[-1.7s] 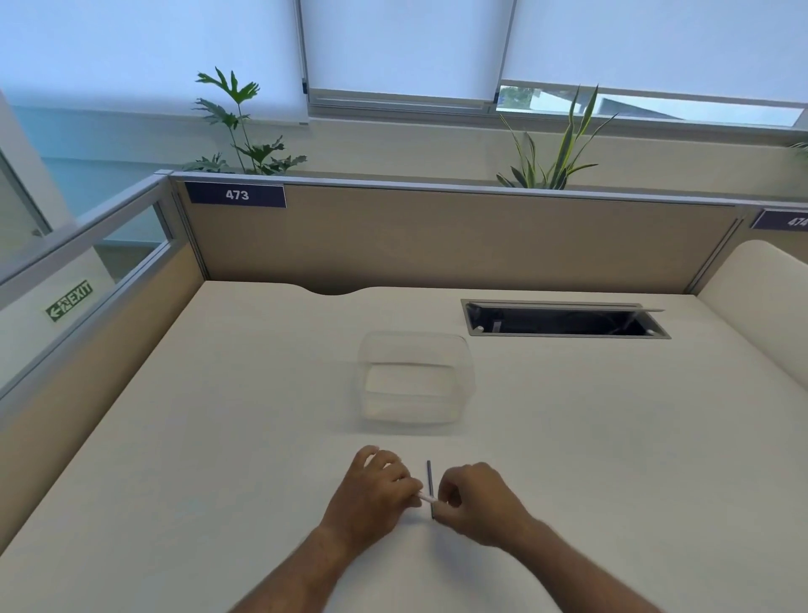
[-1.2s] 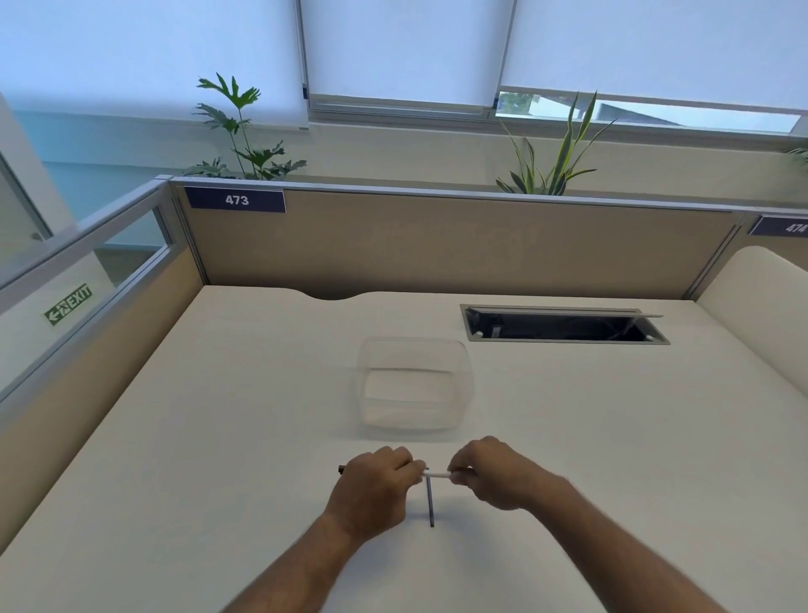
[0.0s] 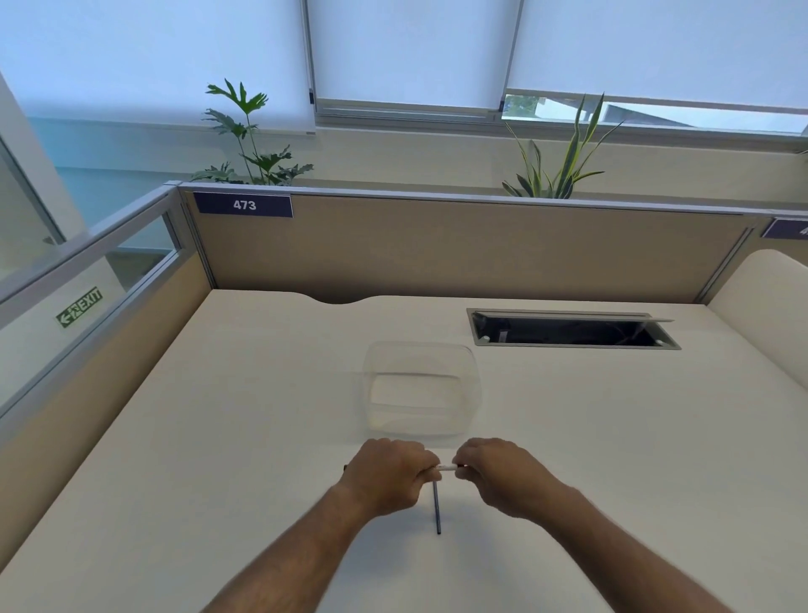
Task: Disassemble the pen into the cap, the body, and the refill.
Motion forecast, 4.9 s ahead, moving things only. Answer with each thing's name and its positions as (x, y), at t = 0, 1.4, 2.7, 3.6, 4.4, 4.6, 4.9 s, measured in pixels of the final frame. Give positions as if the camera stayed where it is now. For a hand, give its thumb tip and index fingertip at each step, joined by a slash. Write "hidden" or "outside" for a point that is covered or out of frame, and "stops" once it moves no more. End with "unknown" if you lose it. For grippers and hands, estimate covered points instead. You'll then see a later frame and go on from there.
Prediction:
left hand: (438, 470)/(431, 469) (423, 467)/(426, 470) (435, 459)/(436, 462) (438, 460)/(452, 462) (438, 458)/(437, 460) stops
right hand: (460, 465)/(460, 469) (464, 465)/(465, 473) (464, 460)/(462, 471) (462, 465)/(468, 475) (456, 461)/(456, 463) (448, 480)/(445, 435) (451, 460)/(454, 464)

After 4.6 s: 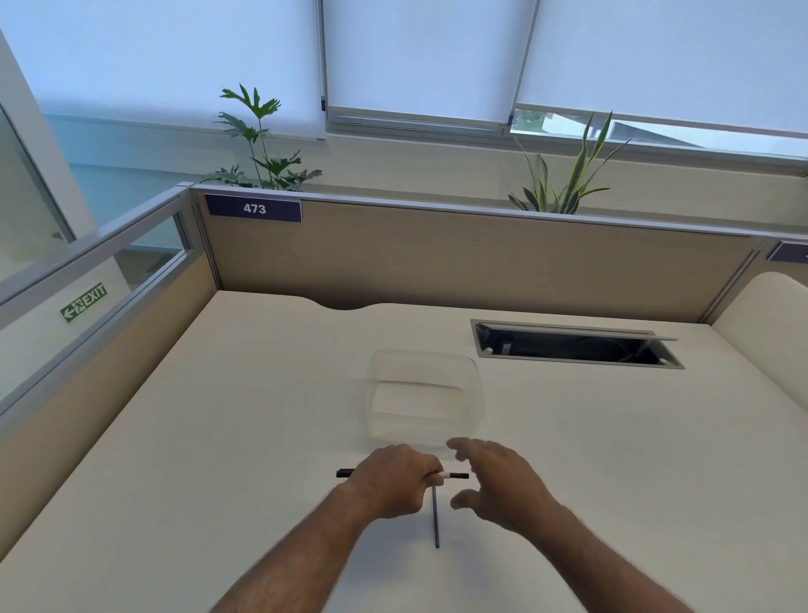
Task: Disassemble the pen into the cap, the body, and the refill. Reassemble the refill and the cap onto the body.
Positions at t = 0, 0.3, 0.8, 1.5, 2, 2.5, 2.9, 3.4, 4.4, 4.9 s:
white pen body with black tip: (394, 474) (394, 473) (388, 473) (397, 441) (397, 448) (414, 454) (440, 458) (447, 456) (425, 463) (425, 465)
short black pen end cap: (461, 475) (454, 475) (455, 474) (483, 487) (491, 503) hidden hidden hidden hidden hidden
left hand: (440, 470)/(436, 471) (436, 470)/(432, 473) (433, 469)/(429, 472) (418, 430)/(411, 431) (414, 427)/(406, 423) (409, 422)/(389, 409) (415, 457)/(394, 468) (414, 502)/(389, 472) (403, 509)/(362, 476) (402, 510)/(363, 479)
right hand: (449, 493)/(447, 447) (452, 473)/(455, 477) (456, 471)/(455, 476) (483, 506)/(482, 503) (488, 519)/(496, 520) (425, 500)/(430, 479) (467, 458)/(470, 454) (461, 441)/(466, 431) (426, 460)/(422, 454) (429, 458)/(425, 452)

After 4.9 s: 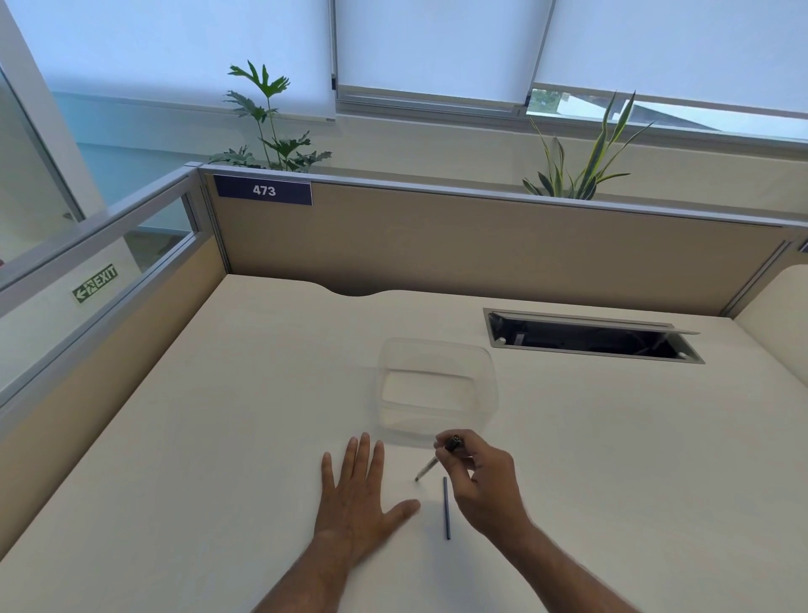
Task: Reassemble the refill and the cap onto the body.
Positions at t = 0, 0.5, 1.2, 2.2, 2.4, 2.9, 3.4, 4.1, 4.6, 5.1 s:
white pen body with black tip: (438, 458) (442, 446) (462, 429) (450, 453) (433, 450) (410, 406) (409, 408) (409, 418) (409, 423) (412, 438)
thin blue pen refill: (446, 508) (446, 508) (446, 508) (446, 508) (446, 508) (446, 508) (446, 508) (446, 508) (450, 509) (458, 495)
thin black pen refill: hidden (414, 471) (408, 456) (443, 415) (452, 414) (450, 388) (445, 402) (435, 427) hidden hidden
left hand: (413, 500)/(373, 467) (419, 487)/(404, 458) (415, 456)/(416, 454) (453, 424)/(454, 416) (435, 422)/(439, 414) (418, 392)/(417, 380) (421, 399)/(420, 387) (421, 408)/(420, 398) (421, 415)/(420, 403) (424, 423)/(422, 409)
right hand: (443, 451)/(439, 444) (450, 436)/(449, 427) (472, 433)/(479, 431) (451, 440)/(449, 431) (460, 429)/(457, 422) (466, 388)/(462, 387) (462, 390)/(460, 377) (442, 491)/(463, 494) (448, 523)/(463, 527) (462, 499)/(465, 503)

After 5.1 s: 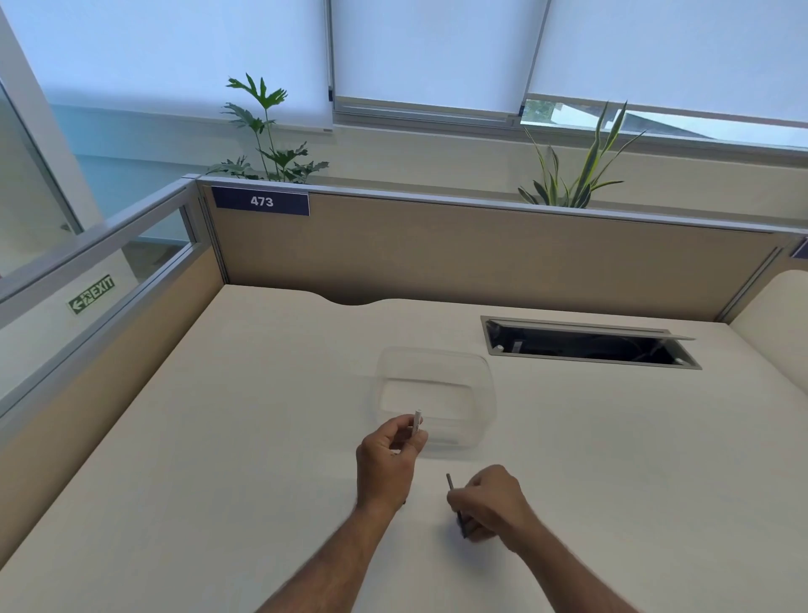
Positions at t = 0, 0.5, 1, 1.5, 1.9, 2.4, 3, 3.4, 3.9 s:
white pen body with black tip: (410, 449) (417, 455) (421, 458) (421, 456) (419, 455) (416, 454) (400, 468) stops
short black pen end cap: (503, 512) (503, 512) (503, 512) (503, 512) (503, 512) (504, 510) (483, 461) (470, 459) (471, 465)
thin blue pen refill: (457, 506) (471, 409) (466, 405) (451, 418) hidden hidden hidden hidden hidden
left hand: (422, 433)/(420, 419) (436, 444)/(434, 424) (443, 448)/(440, 427) (445, 442)/(446, 421) (440, 443)/(439, 422) (436, 444)/(437, 424) (437, 454)/(445, 440) (444, 461)/(449, 454) (445, 467)/(452, 457)
right hand: (462, 509)/(464, 514) (464, 418)/(464, 410) (462, 412)/(464, 404) (450, 423)/(451, 418) (470, 434)/(478, 422) (503, 528)/(521, 527) (481, 475)/(479, 464) (466, 470)/(462, 458) (460, 474)/(456, 458)

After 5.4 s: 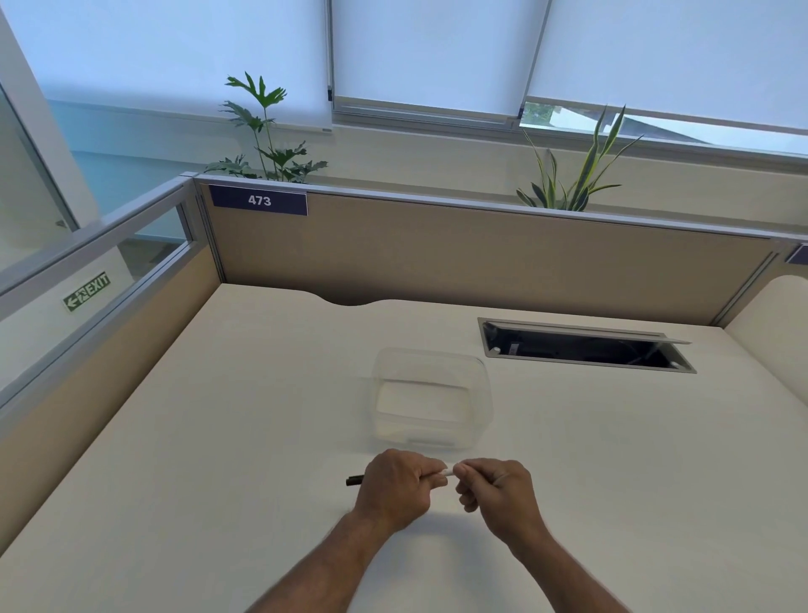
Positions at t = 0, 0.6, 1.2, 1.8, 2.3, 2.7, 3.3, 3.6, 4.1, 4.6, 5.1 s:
white pen body with black tip: (407, 475) (402, 464) (407, 479) (408, 480) (413, 484) (410, 479) (412, 485) (411, 475) (405, 471) (411, 459) (403, 472)
left hand: (446, 471)/(440, 471) (437, 471)/(439, 470) (442, 468)/(436, 476) (445, 477)/(427, 484) (450, 479)/(438, 487) (456, 476)/(434, 481) (449, 472)/(435, 492) (455, 473)/(435, 481) (445, 462)/(432, 473) (457, 464)/(439, 467) (443, 460)/(434, 473)
right hand: (460, 469)/(452, 478) (452, 462)/(447, 479) (463, 468)/(459, 487) (467, 469)/(471, 491) (467, 462)/(482, 500) (471, 462)/(472, 499) (466, 467)/(479, 499) (466, 458)/(475, 502) (464, 456)/(467, 488) (467, 453)/(478, 488) (461, 461)/(466, 484)

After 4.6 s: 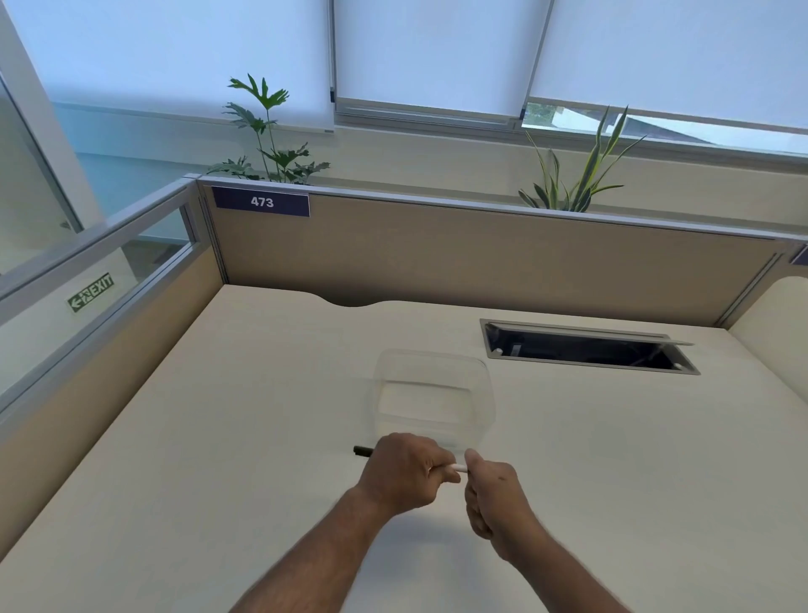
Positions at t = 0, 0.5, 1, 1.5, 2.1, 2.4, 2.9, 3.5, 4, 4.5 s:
white pen body with black tip: (413, 460) (405, 474) (410, 458) (409, 474) (410, 457) (424, 465) (458, 462) (499, 461) (486, 471) (483, 466)
short black pen end cap: hidden hidden hidden hidden hidden (463, 448) hidden hidden hidden (486, 412)
left hand: (459, 466)/(441, 469) (445, 462)/(436, 475) (454, 464)/(441, 467) (446, 464)/(443, 479) (454, 462)/(438, 464) (459, 462)/(443, 456) (455, 487)/(425, 442) (432, 525)/(388, 476) stops
right hand: (469, 454)/(480, 490) (463, 462)/(468, 486) (466, 450)/(480, 492) (467, 462)/(475, 484) (465, 443)/(469, 488) (463, 439)/(460, 463) (478, 432)/(472, 426) (514, 400)/(509, 448) (501, 412)/(498, 462) (478, 420)/(464, 431)

